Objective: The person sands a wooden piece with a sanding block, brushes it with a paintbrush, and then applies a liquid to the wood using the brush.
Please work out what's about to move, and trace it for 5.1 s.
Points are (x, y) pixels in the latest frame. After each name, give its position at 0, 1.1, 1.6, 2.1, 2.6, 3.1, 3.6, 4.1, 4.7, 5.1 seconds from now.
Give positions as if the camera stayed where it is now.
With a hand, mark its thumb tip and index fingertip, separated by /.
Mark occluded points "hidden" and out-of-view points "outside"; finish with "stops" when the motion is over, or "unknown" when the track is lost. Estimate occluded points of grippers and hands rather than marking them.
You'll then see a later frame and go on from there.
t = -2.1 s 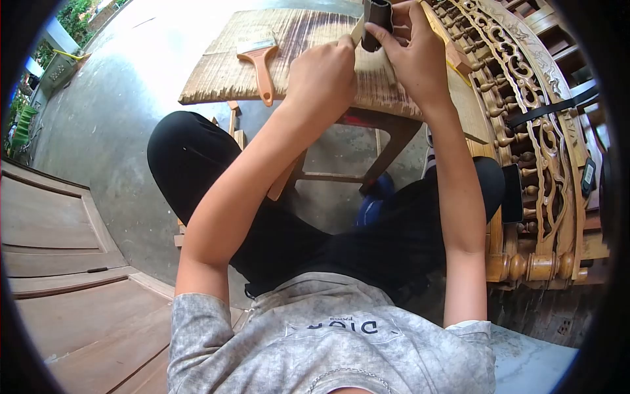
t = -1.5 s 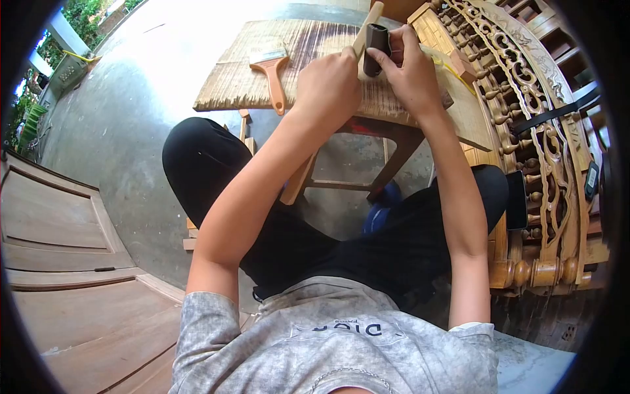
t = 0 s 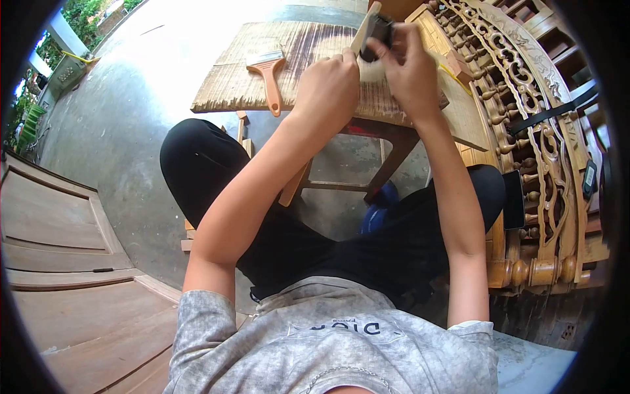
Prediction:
long yellowish wooden slat: (332, 102) (329, 98) (333, 98) (327, 102) (327, 101) (318, 86) stops
dark folded sandpaper block: (376, 39) (376, 44) (385, 21) (367, 39) (365, 48) (361, 62) (359, 61) (371, 63) stops
orange-handled paintbrush: (268, 71) (268, 71) (268, 71) (268, 71) (268, 71) (269, 73) (270, 75) (270, 27) (230, 8) outside
left hand: (347, 79)/(342, 68) (348, 74)/(342, 62) (350, 75)/(344, 58) (349, 75)/(345, 60) (344, 72)/(337, 64) (304, 45)/(279, 41) (279, 69)/(253, 51) (269, 35)/(249, 15) (173, 1)/(174, 3) (160, 2)/outside
right hand: (371, 44)/(391, 34) (375, 45)/(395, 33) (379, 32)/(399, 23) (365, 42)/(387, 33) (365, 50)/(380, 37) (377, 52)/(386, 24) (368, 62)/(372, 37) (345, 57)/(346, 27) (249, 21)/(249, 11) (271, 9)/(284, 7)

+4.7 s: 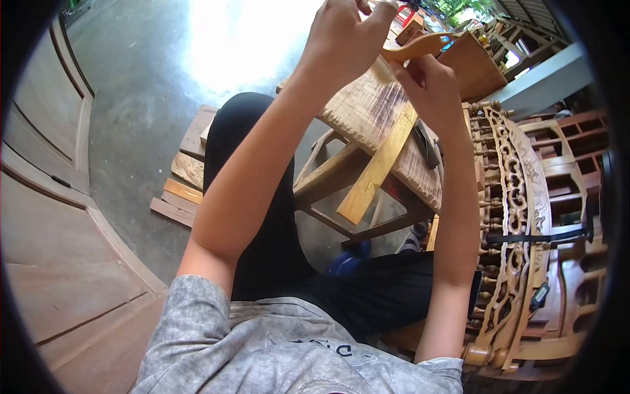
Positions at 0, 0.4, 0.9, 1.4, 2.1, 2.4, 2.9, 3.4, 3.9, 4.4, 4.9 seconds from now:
orange-handled paintbrush: (406, 51) (414, 60) (390, 77) (457, 115) (470, 136) (461, 135) (457, 130) (475, 137) (463, 127) (449, 133) (456, 125)
left hand: (389, 6)/(370, 0) outside outside/(380, 0) (423, 88)/(411, 71) (408, 168)/(393, 124) (406, 165)/(391, 124) stops
right hand: (397, 66)/(400, 57) (406, 65)/(410, 68) (387, 72)/(380, 77) (460, 108)/(451, 104) (462, 133)/(461, 126) (454, 134)/(454, 124) (458, 132)/(456, 127) (501, 136)/(491, 131) (487, 134)/(480, 131) (472, 132)/(465, 131) (474, 130)/(467, 126)

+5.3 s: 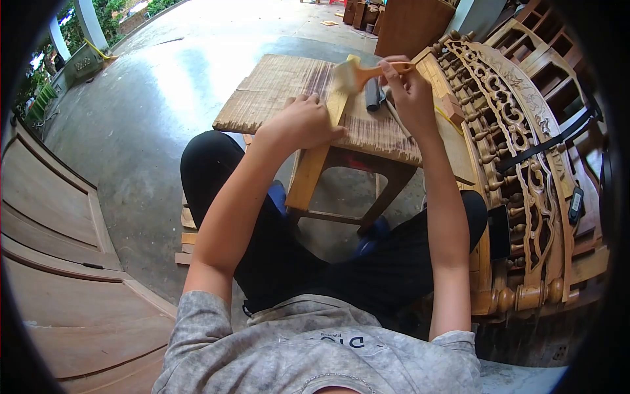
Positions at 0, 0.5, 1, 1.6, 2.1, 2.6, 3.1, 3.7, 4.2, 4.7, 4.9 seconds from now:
long yellowish wooden slat: (327, 126) (315, 123) (316, 123) (278, 102) (280, 104) (300, 111) (309, 117) stops
orange-handled paintbrush: (366, 74) (369, 69) (366, 70) (375, 61) (336, 96) (366, 88) (363, 90) (375, 88) (368, 99) (368, 86) (359, 95)
left hand: (345, 132)/(317, 104) (332, 121)/(311, 98) (333, 124)/(311, 103) (286, 87)/(276, 107) (289, 90)/(276, 107) (300, 111)/(287, 106) (308, 108)/(297, 104) (320, 120)/(299, 105) stops
right hand: (386, 64)/(380, 68) (386, 63)/(383, 63) (369, 76)/(369, 69) (379, 67)/(385, 61) (364, 67)/(355, 75) (381, 67)/(374, 69) (376, 77)/(374, 80) (383, 76)/(380, 73) (372, 84)/(376, 85) (369, 78)/(375, 78) (362, 86)/(367, 85)

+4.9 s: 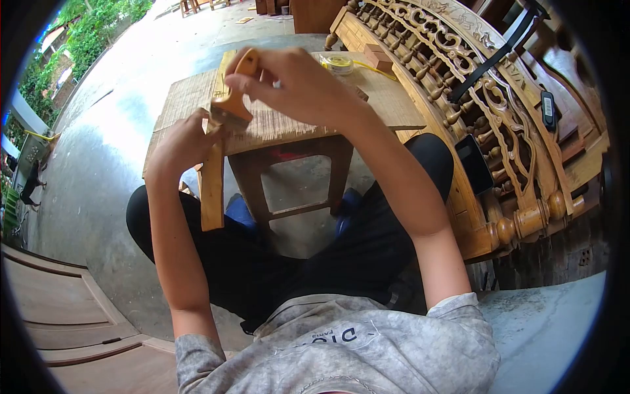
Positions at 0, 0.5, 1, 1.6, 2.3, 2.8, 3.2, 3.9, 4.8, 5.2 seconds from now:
orange-handled paintbrush: (236, 95) (236, 87) (235, 86) (230, 92) (232, 97) (234, 89) (229, 88) (218, 61) (244, 88) (239, 76)
left hand: (228, 127)/(206, 125) (227, 127)/(206, 125) (229, 126)/(206, 123) (227, 126)/(204, 121) (224, 137)/(202, 120) (215, 135)/(203, 122) (225, 130)/(204, 128) (224, 128)/(204, 144) stops
right hand: (232, 85)/(244, 78) (227, 99)/(237, 87) (231, 97)/(241, 85) (223, 100)/(239, 93) (226, 88)/(235, 87) (231, 84)/(241, 81) (225, 83)/(233, 78) (211, 51)/(224, 52) (246, 80)/(247, 77) (238, 73)/(239, 74)

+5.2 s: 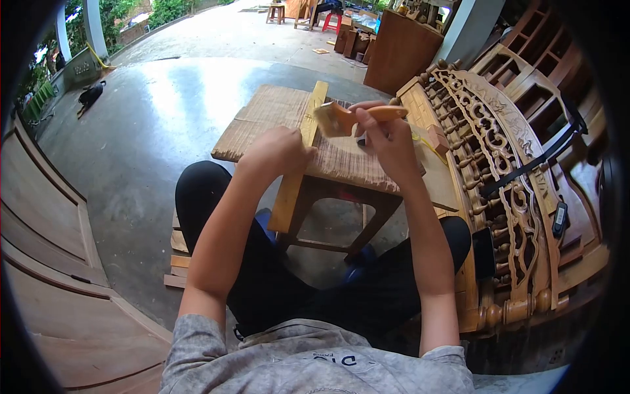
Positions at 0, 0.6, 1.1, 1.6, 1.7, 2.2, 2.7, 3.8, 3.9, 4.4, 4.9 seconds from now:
orange-handled paintbrush: (352, 118) (344, 127) (345, 122) (345, 125) (343, 129) (346, 123) (353, 122) (338, 132) (344, 123) (353, 122) (346, 127)
right hand: (356, 117)/(351, 116) (353, 117)/(346, 122) (347, 122)/(347, 124) (359, 112)/(348, 117) (351, 119)/(345, 124) (352, 115)/(349, 121) (358, 113)/(353, 115) (336, 133)/(336, 128) (344, 125)/(342, 122) (355, 115)/(350, 119) (348, 122)/(343, 124)

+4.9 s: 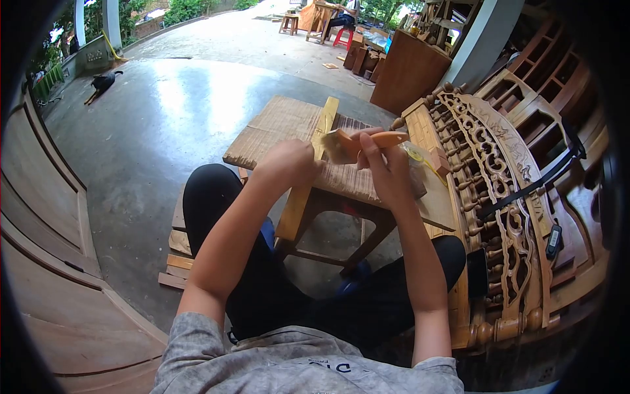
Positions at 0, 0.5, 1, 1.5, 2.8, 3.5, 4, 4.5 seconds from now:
orange-handled paintbrush: (357, 145) (357, 147) (349, 148) (344, 151) (372, 138) (387, 127) (384, 133) (384, 139)
left hand: (325, 167)/(299, 166) (325, 166)/(300, 164) (327, 165)/(300, 167) (325, 166)/(299, 166) (331, 151)/(309, 145) (320, 102)/(340, 121) (327, 99)/(354, 118) (345, 134)/(330, 116)
right hand: (359, 140)/(355, 141) (357, 143)/(353, 144) (350, 149)/(346, 149) (342, 153)/(343, 147) (374, 132)/(365, 132) (392, 126)/(385, 121) (392, 127)/(383, 125) (388, 132)/(382, 131)

